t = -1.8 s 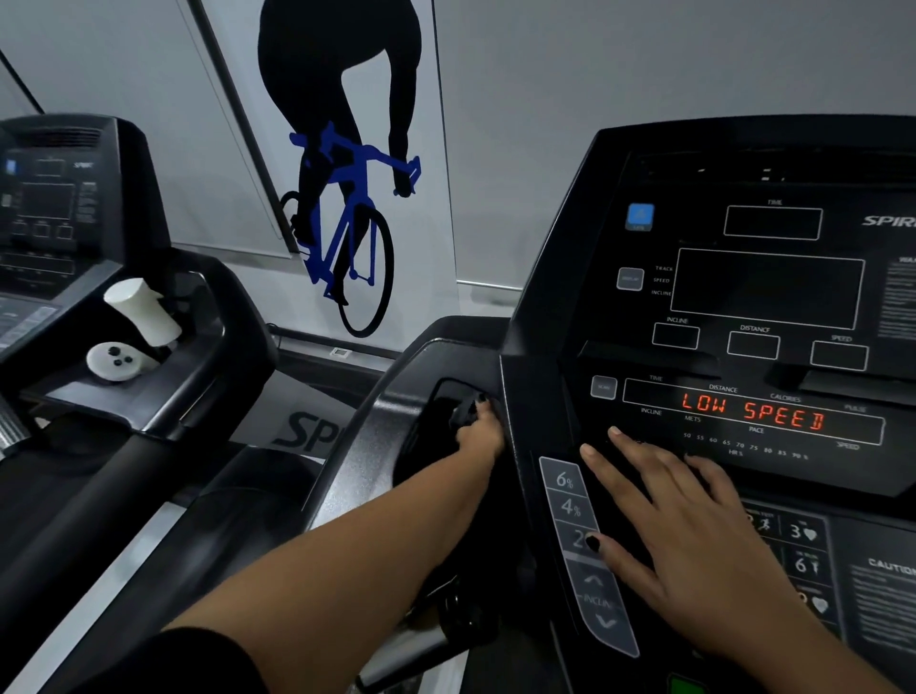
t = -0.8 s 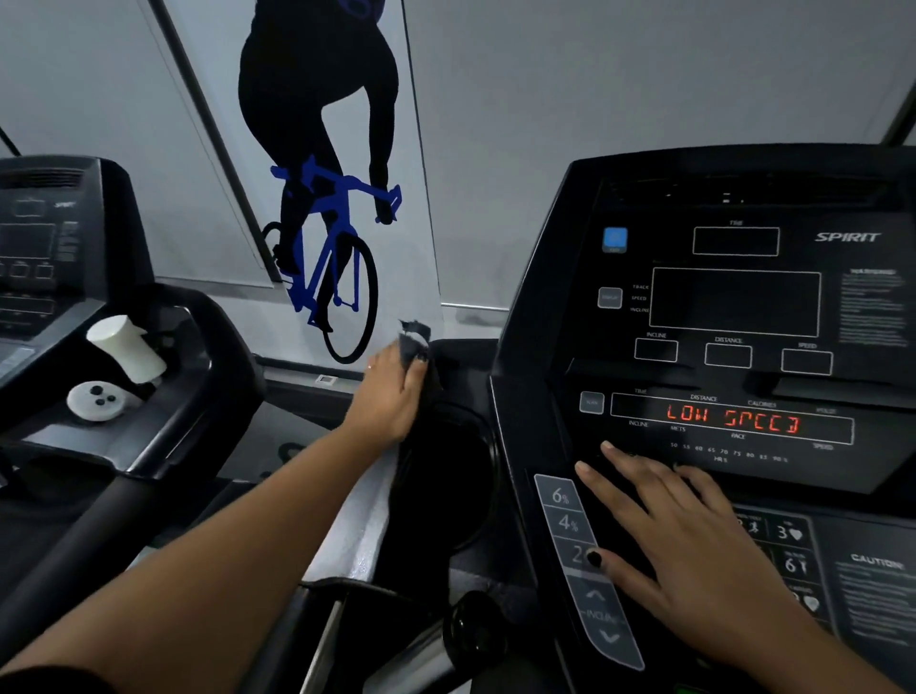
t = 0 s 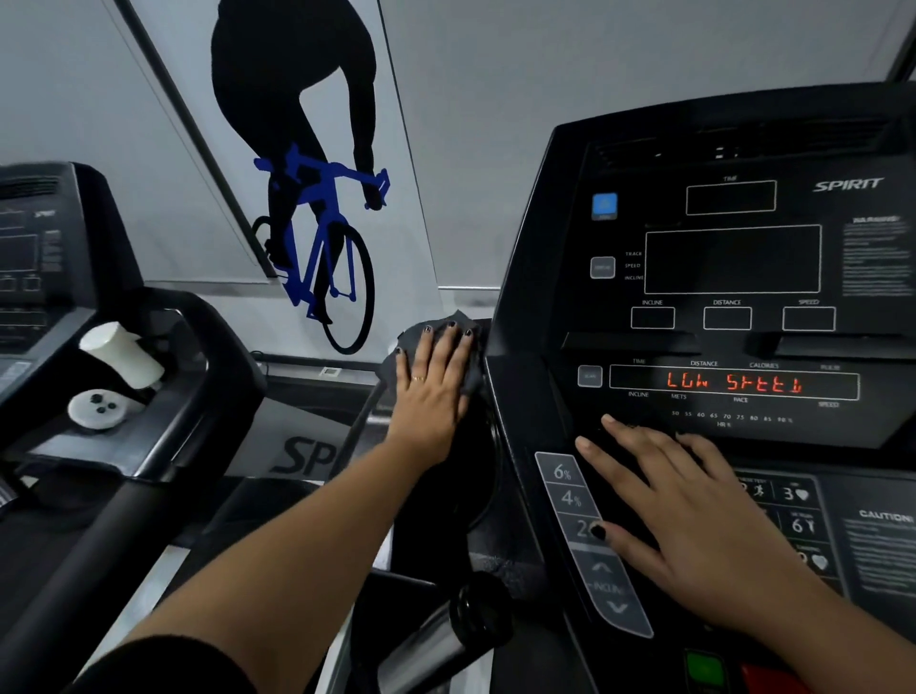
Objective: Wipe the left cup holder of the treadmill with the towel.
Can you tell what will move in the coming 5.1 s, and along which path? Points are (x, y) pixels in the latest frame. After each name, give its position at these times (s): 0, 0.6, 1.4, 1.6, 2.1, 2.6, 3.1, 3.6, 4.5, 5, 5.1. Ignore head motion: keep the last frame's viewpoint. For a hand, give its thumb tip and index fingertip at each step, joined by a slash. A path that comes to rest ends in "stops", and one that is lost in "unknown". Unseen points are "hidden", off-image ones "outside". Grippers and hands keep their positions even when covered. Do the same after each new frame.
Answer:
dark gray towel: (438, 343) (494, 487) (436, 352) (459, 419) (493, 515) (496, 523) (458, 503) (403, 631) (423, 653) (497, 600) (508, 600)
left hand: (463, 390)/(463, 336) (489, 506)/(510, 445) (463, 383)/(449, 331) (491, 454)/(493, 402) (489, 544)/(519, 519) (513, 519)/(502, 519) (450, 528)/(455, 519) (417, 629)/(438, 621) outside/(440, 632) (527, 626)/(499, 563) (517, 622)/(507, 590)

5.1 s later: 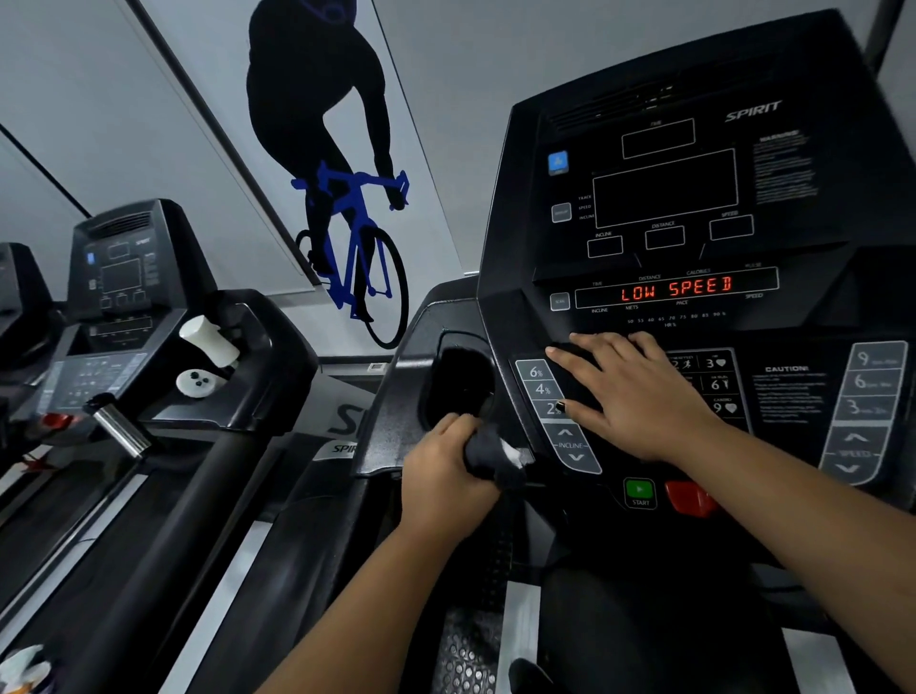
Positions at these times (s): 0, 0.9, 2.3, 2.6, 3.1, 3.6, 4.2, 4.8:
dark gray towel: (492, 455) (491, 495) (459, 480) (457, 478) (487, 438) (492, 428) (453, 485) (454, 478)
left hand: (501, 470)/(491, 447) (536, 536)/(447, 443) (491, 497)/(462, 467) (482, 513)/(480, 481) (507, 480)/(505, 462) (502, 436)/(492, 429) (472, 523)/(468, 487) (485, 512)/(474, 482)

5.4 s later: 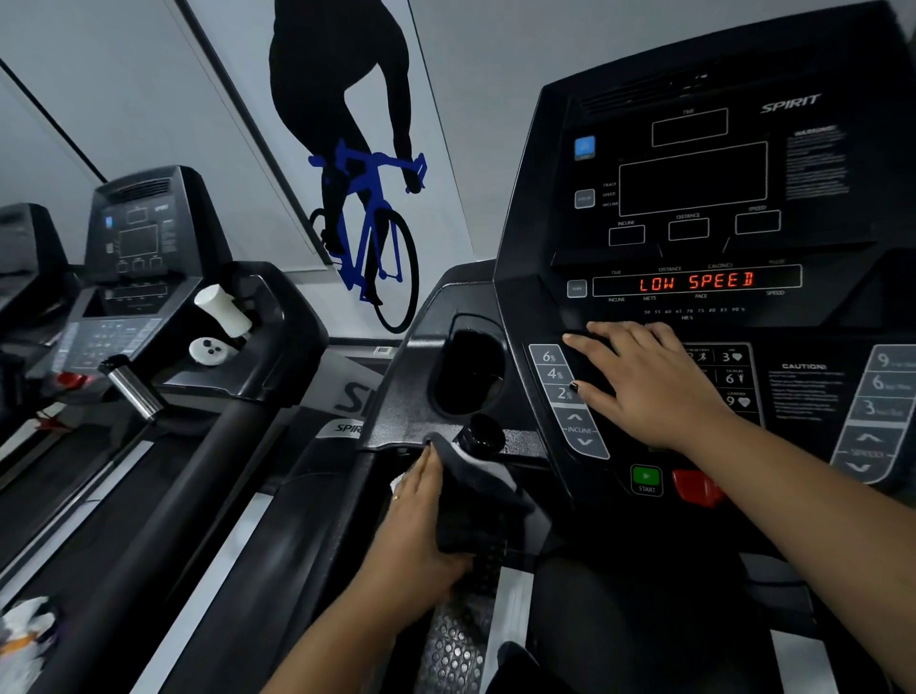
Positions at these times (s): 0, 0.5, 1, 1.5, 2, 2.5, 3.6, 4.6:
dark gray towel: (472, 489) (475, 457) (477, 446) (477, 441) (463, 455) (434, 498) (462, 456) (419, 499)
left hand: (474, 549)/(440, 432) (468, 473)/(450, 430) (494, 475)/(464, 420) (490, 471)/(473, 438) (484, 487)/(468, 458) (443, 509)/(428, 471) (492, 475)/(462, 439) (427, 506)/(395, 482)

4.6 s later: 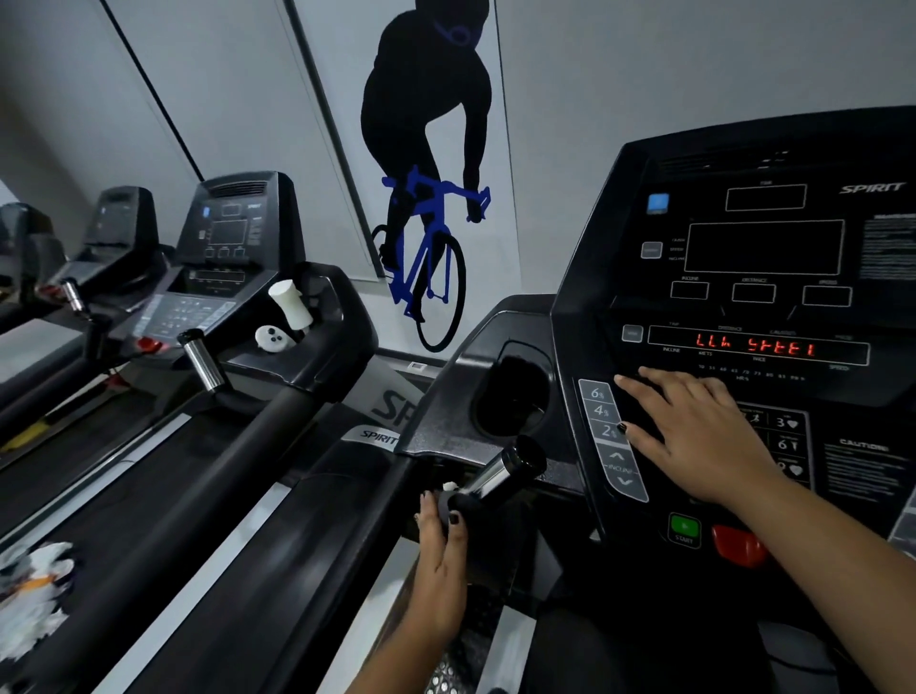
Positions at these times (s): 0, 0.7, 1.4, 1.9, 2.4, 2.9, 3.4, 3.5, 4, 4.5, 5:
dark gray towel: (452, 508) (451, 529) (447, 518) (440, 517) (443, 524) (437, 512) (443, 522) (444, 521) (440, 504) (455, 530) (440, 511)
left hand: (460, 516)/(430, 488) (457, 483)/(480, 494) (451, 491)/(467, 486) (449, 484)/(462, 484) (446, 488)/(462, 483) (443, 479)/(457, 480) (445, 489)/(470, 487) (447, 485)/(470, 488) (448, 482)/(466, 482) (451, 488)/(474, 494) (447, 485)/(458, 483)

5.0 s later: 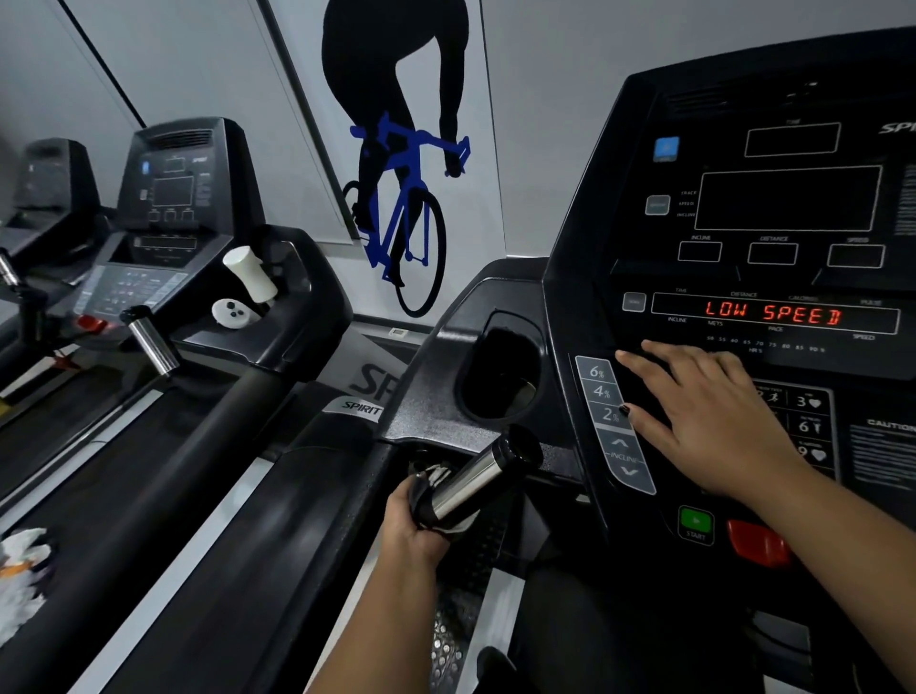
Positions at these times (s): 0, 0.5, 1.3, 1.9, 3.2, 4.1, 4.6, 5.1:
dark gray towel: (425, 501) (417, 496) (418, 496) (438, 512) (427, 500) (436, 519) (435, 514) (444, 533)
left hand: (432, 472)/(444, 470) (421, 466)/(439, 459) (427, 457)/(444, 456) (441, 467)/(449, 476) (442, 472)/(455, 473) (439, 481)/(458, 480) (440, 475)/(462, 483) (425, 488)/(468, 491)

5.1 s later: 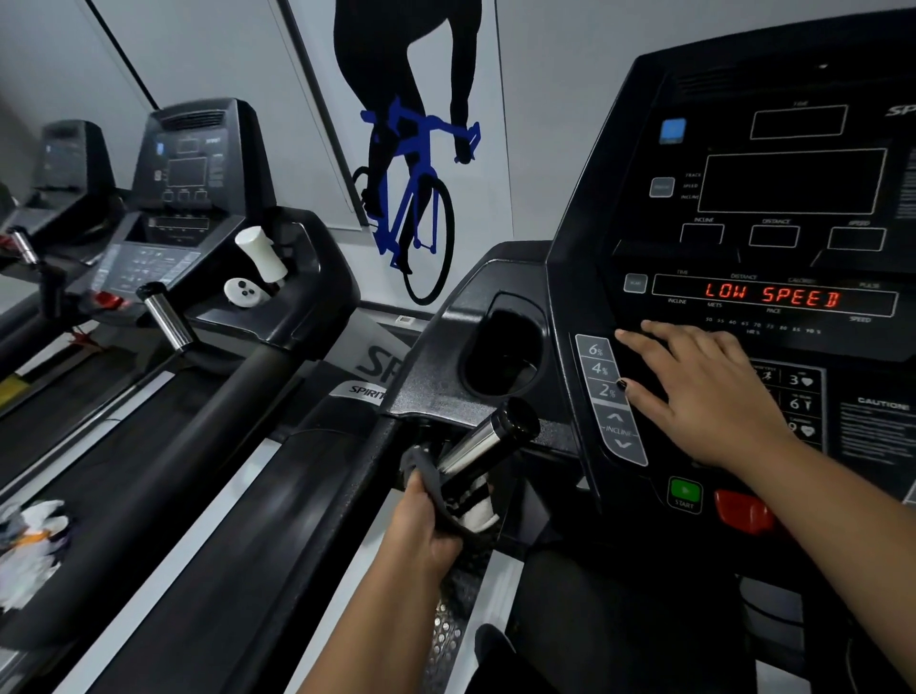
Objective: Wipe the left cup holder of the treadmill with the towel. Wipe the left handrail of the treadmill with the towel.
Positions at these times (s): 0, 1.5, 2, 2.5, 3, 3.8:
dark gray towel: (444, 501) (469, 462) (530, 420) (534, 396) (406, 447) (242, 615)
left hand: (427, 459)/(467, 462) (494, 484)/(466, 456) (533, 438)/(524, 392) (531, 412)/(539, 412) (404, 442)/(427, 442) (114, 561)/(229, 566)
right hand: (630, 381)/(632, 336) (632, 381)/(631, 337) (629, 382)/(632, 339) (630, 379)/(629, 337) (435, 475)/(438, 399) (265, 546)/(262, 515)

